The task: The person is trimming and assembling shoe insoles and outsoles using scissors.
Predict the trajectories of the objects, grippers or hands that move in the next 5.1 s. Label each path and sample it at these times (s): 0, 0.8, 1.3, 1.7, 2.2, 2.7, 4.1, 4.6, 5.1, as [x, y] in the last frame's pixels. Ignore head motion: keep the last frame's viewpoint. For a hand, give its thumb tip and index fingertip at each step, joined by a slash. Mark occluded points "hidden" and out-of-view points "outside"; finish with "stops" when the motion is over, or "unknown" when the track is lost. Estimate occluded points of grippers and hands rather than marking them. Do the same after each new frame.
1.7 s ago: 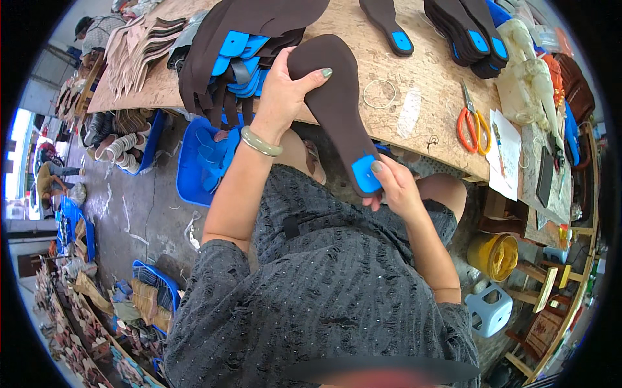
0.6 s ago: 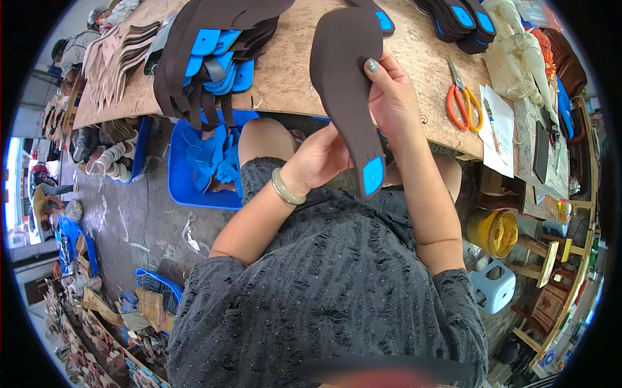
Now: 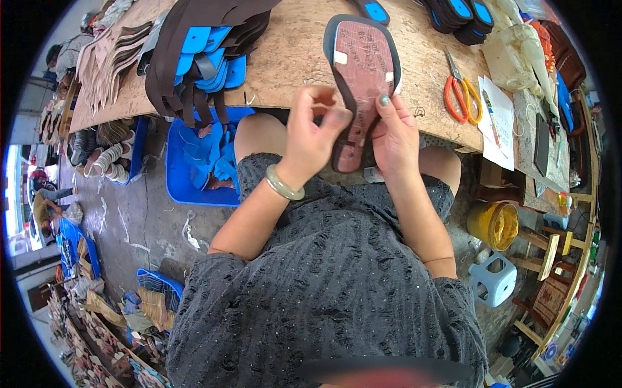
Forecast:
dark brown insole with blue heel pad: [362, 92] outside outside [392, 26] stops
dark brown insole with blue heel pad: [209, 13] [209, 13] [211, 7] [237, 5] [343, 83] [357, 84] [329, 89] [351, 94] [374, 110]
left hand: [347, 108]/[334, 93] [209, 7]/[191, 2] [208, 17]/[191, 17] [221, 8]/[235, 7] [332, 68]/[329, 55] [318, 69]/[313, 56] [317, 81]/[330, 63] [349, 95]/[359, 85] [361, 104]/[366, 102]
right hand: [384, 97]/[374, 86] [372, 28]/[366, 8] [360, 10]/outside [312, 5]/outside [356, 92]/[350, 78] [376, 66]/[370, 66] [421, 101]/[412, 67] [358, 78]/[368, 72] [390, 96]/[365, 74]

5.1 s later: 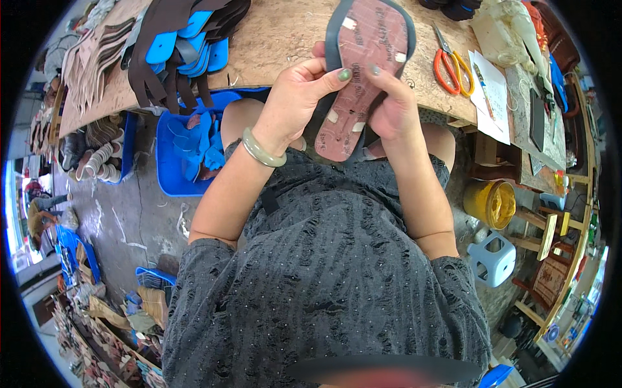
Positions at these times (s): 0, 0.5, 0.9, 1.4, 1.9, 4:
dark brown insole with blue heel pad: [360, 78] [390, 72] [393, 81] [354, 74] [346, 71] [235, 81]
left hand: [345, 72]/[351, 71] [361, 96]/[358, 61] [333, 53]/[336, 48] [346, 57]/[377, 65] [359, 85]/[355, 79] [230, 65]/[272, 74]
right hand: [374, 61]/[347, 42] [369, 62]/[360, 47] [416, 63]/[373, 36] [359, 54]/[369, 32] [343, 62]/[366, 65] [334, 109]/[323, 105]

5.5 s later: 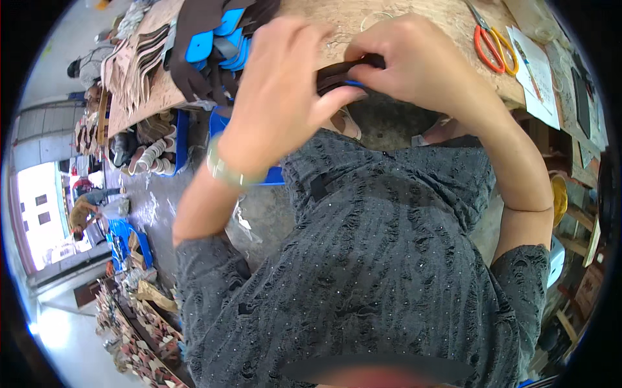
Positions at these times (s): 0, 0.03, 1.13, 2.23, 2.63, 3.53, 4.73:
dark brown insole with blue heel pad: [335, 74] [346, 71] [338, 98] [331, 97] [329, 94] [341, 100] [313, 92]
scissors with orange and yellow handles: [490, 35] [490, 35] [490, 35] [490, 35] [490, 35] [490, 35] [405, 139]
left hand: [335, 67]/[328, 43] [332, 45]/[324, 20] [362, 62]/[368, 64] [307, 45]/[335, 36] [303, 52]/[335, 47] [337, 64]/[342, 58] [322, 96]/[301, 81]
right hand: [361, 69]/[353, 54] [354, 71]/[344, 55] [383, 24]/[383, 14] [354, 56]/[344, 50] [348, 67]/[341, 62] [369, 54]/[359, 46] [419, 212]/[388, 122]

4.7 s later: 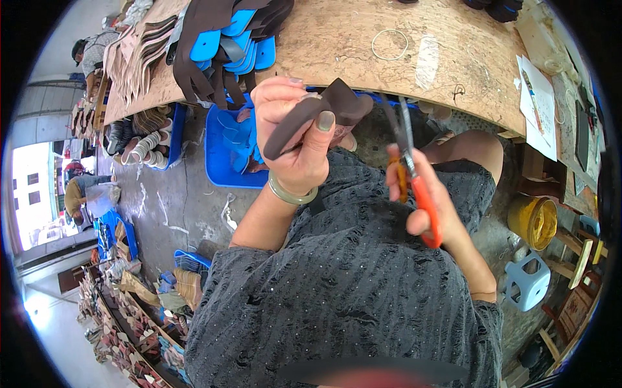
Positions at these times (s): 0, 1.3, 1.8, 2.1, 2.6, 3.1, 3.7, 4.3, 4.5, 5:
dark brown insole with blue heel pad: [326, 112] [348, 124] [342, 135] [343, 110] [344, 112] [339, 121] [345, 129] [335, 115] [328, 96] [319, 78]
scissors with orange and yellow handles: [410, 170] [482, 57] stops
left hand: [334, 117]/[315, 99] [323, 75]/[342, 77] [311, 67]/[333, 70] [330, 71]/[338, 68] [326, 82]/[330, 75] [315, 96]/[333, 87] [325, 97]/[333, 85] [303, 78]/[319, 54] [303, 75]/[323, 41] [307, 68]/[317, 43]
right hand: [415, 239]/[392, 145] [419, 76]/[412, 69] [384, 117]/[379, 103] [362, 109]/[368, 95] [367, 88]/[367, 87] [362, 110]/[361, 113] [361, 108]/[358, 101] [396, 86]/[395, 91] [351, 110]/[357, 119] [338, 64]/[326, 61]

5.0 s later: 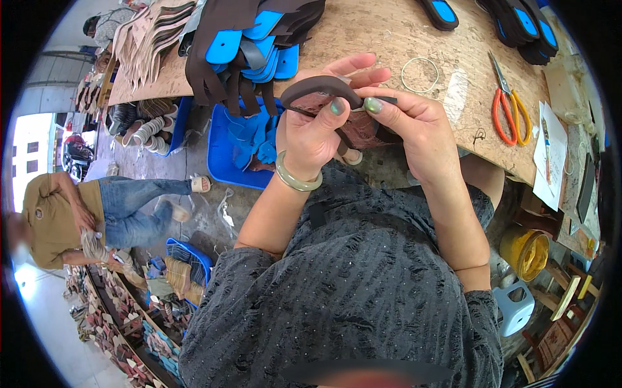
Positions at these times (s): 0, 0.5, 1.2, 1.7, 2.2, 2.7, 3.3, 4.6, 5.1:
dark brown insole with blue heel pad: [350, 114] [366, 110] [326, 112] [278, 122] [144, 148] [126, 111] [231, 137] [389, 113] [414, 139]
left hand: [341, 105]/[355, 75] [344, 75]/[362, 62] [295, 72]/[323, 55] [235, 100]/[271, 69] [121, 128]/[126, 105] [100, 96]/[101, 88] [214, 104]/[241, 80] [411, 89]/[421, 87] [430, 100]/[444, 108]
right hand: [372, 100]/[357, 92] [441, 92]/[419, 79] [361, 134]/[356, 131] [315, 140]/[309, 131] [314, 140]/[302, 128] [319, 143]/[311, 135] [298, 109]/[291, 106] [414, 115]/[398, 121] [422, 149]/[408, 141]

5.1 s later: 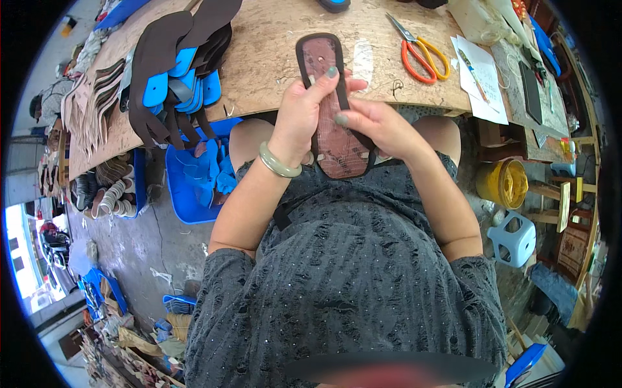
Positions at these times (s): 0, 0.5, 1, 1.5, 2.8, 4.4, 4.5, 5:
dark brown insole with blue heel pad: [330, 109] [337, 121] [368, 115] [372, 76] [258, 56] outside outside outside
left hand: [329, 69]/[348, 73] [329, 87]/[359, 87] [374, 107]/[386, 110] [274, 68]/[380, 67] [304, 72]/[298, 63] [241, 121]/[247, 116] [238, 121]/[244, 116] [137, 96]/[130, 91]
right hand: [339, 113]/[328, 113] [392, 55]/[362, 58] [376, 92]/[343, 62] [370, 175]/[359, 166] [324, 87]/[317, 70] outside outside [186, 37]/[182, 29]

